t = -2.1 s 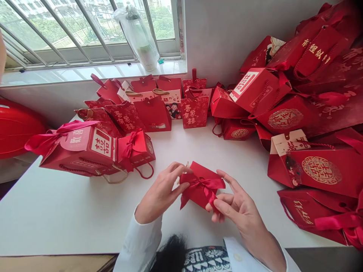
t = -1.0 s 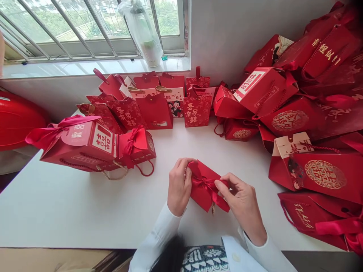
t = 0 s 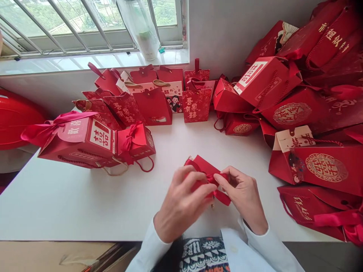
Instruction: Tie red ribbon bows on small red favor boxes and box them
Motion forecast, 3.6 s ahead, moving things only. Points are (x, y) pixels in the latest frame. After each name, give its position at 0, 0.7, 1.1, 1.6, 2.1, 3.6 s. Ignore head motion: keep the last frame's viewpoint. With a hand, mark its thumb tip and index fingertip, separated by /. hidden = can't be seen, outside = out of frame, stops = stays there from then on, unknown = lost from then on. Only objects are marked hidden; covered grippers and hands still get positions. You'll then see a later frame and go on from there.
small red favor box with ribbon bow and gold cord: (206, 175) (200, 173) (200, 177) (197, 183) (197, 181) (200, 183)
left hand: (208, 193)/(215, 188) (202, 193)/(215, 193) (199, 193)/(209, 194) (189, 194)/(194, 189) (181, 189)/(185, 189) (195, 177)/(200, 181)
right hand: (215, 175)/(221, 185) (214, 171)/(219, 181) (212, 170)/(218, 181) (189, 170)/(190, 164) (194, 163)/(198, 168) (210, 178)/(215, 186)

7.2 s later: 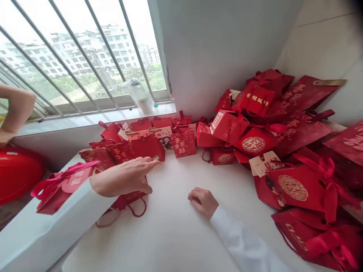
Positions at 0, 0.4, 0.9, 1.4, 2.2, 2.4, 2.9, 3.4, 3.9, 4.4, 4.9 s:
small red favor box with ribbon bow and red cord: (301, 185) (301, 185) (316, 177) (181, 200) (189, 212) (189, 212) (190, 213) (189, 214) (189, 215) (188, 213) (186, 214)
left hand: (153, 182)/(163, 165) (321, 235)/(314, 195) (324, 198)/(312, 153) (194, 211)/(158, 196) (164, 206)/(166, 207) (163, 204)/(164, 201) (165, 205)/(167, 195) (168, 209)/(165, 203) (181, 228)/(167, 210) (179, 233)/(183, 214) (176, 235)/(179, 218)
right hand: (188, 199)/(187, 202) (185, 191)/(187, 190) (188, 193)/(186, 192) (199, 183)/(200, 182) (187, 196)/(189, 200) (189, 196)/(188, 192) (189, 196)/(188, 193) (187, 197)/(186, 201) (186, 194)/(187, 196) (188, 200)/(190, 206) (183, 196)/(187, 203)

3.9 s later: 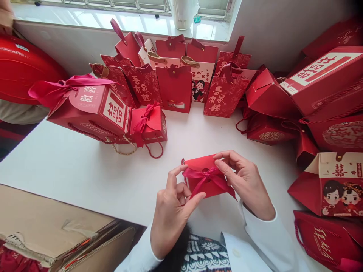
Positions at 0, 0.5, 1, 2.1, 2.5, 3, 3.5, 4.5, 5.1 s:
left hand: (202, 190)/(188, 168) (200, 195)/(208, 179) (197, 197)/(203, 182) (206, 165)/(211, 170) (219, 166)/(218, 178) (218, 161)/(218, 174) (214, 161)/(218, 168) (208, 163)/(214, 163) (199, 171)/(195, 179)
right hand: (217, 161)/(214, 162) (219, 168)/(219, 174) (215, 162)/(215, 170) (226, 173)/(217, 174) (223, 176)/(215, 178) (218, 176)/(216, 169) (216, 184)/(221, 174) (222, 182)/(229, 172) (224, 183)/(227, 171)

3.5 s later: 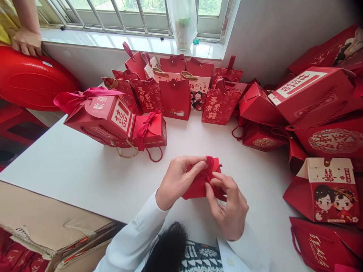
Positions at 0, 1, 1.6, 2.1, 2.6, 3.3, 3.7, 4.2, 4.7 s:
left hand: (208, 162)/(212, 170) (202, 164)/(208, 165) (194, 172)/(191, 179) (192, 164)/(192, 170) (191, 155)/(194, 157) (185, 160)/(185, 152) (187, 173)/(191, 171) (173, 181)/(183, 177) (166, 176)/(168, 163)
right hand: (210, 185)/(214, 174) (215, 183)/(222, 173) (217, 184)/(220, 173) (229, 175)/(233, 167) (219, 161)/(222, 172) (230, 161)/(227, 160) (219, 178)/(219, 172) (243, 171)/(242, 168) (247, 175)/(247, 166)

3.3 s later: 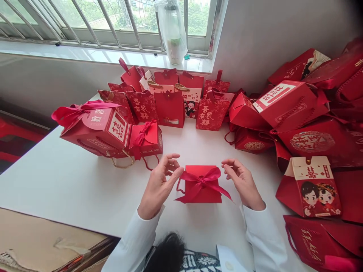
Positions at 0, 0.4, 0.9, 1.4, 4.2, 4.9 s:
small red favor box with ribbon bow and red cord: (202, 184) (200, 186) (200, 189) (200, 190) outside hidden
left hand: (182, 167)/(181, 159) (185, 180)/(188, 178) (171, 189)/(181, 184) (164, 185)/(165, 171) outside unknown
right hand: (224, 166)/(221, 165) (215, 182)/(215, 177) (237, 174)/(236, 172) (241, 178)/(240, 170) unknown

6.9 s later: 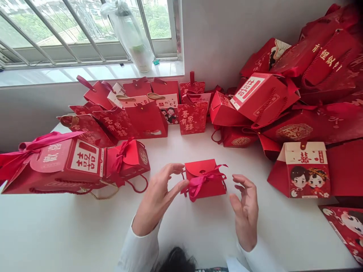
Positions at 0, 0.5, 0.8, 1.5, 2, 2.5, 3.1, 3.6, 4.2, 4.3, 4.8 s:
small red favor box with ribbon bow and gold lettering: (204, 179) (204, 179) (208, 182) (211, 190) (208, 193) (208, 194) (211, 193) stops
left hand: (188, 178)/(186, 170) (203, 206)/(199, 212) (198, 164)/(200, 160) (190, 187)/(191, 185) (203, 231)/(210, 227) (213, 230)/(216, 227) (199, 180)/(205, 178) (191, 178)/(199, 174) (190, 174)/(200, 174) (190, 173)/(201, 173) (192, 177)/(198, 177)
right hand: (232, 192)/(236, 178) (236, 164)/(238, 158) (226, 193)/(225, 188) (205, 176)/(202, 171) (200, 169)/(201, 174) (208, 167)/(206, 168) (224, 199)/(227, 206) (221, 211)/(224, 231) (217, 213)/(221, 236) (216, 212)/(220, 236) (230, 180)/(223, 172)

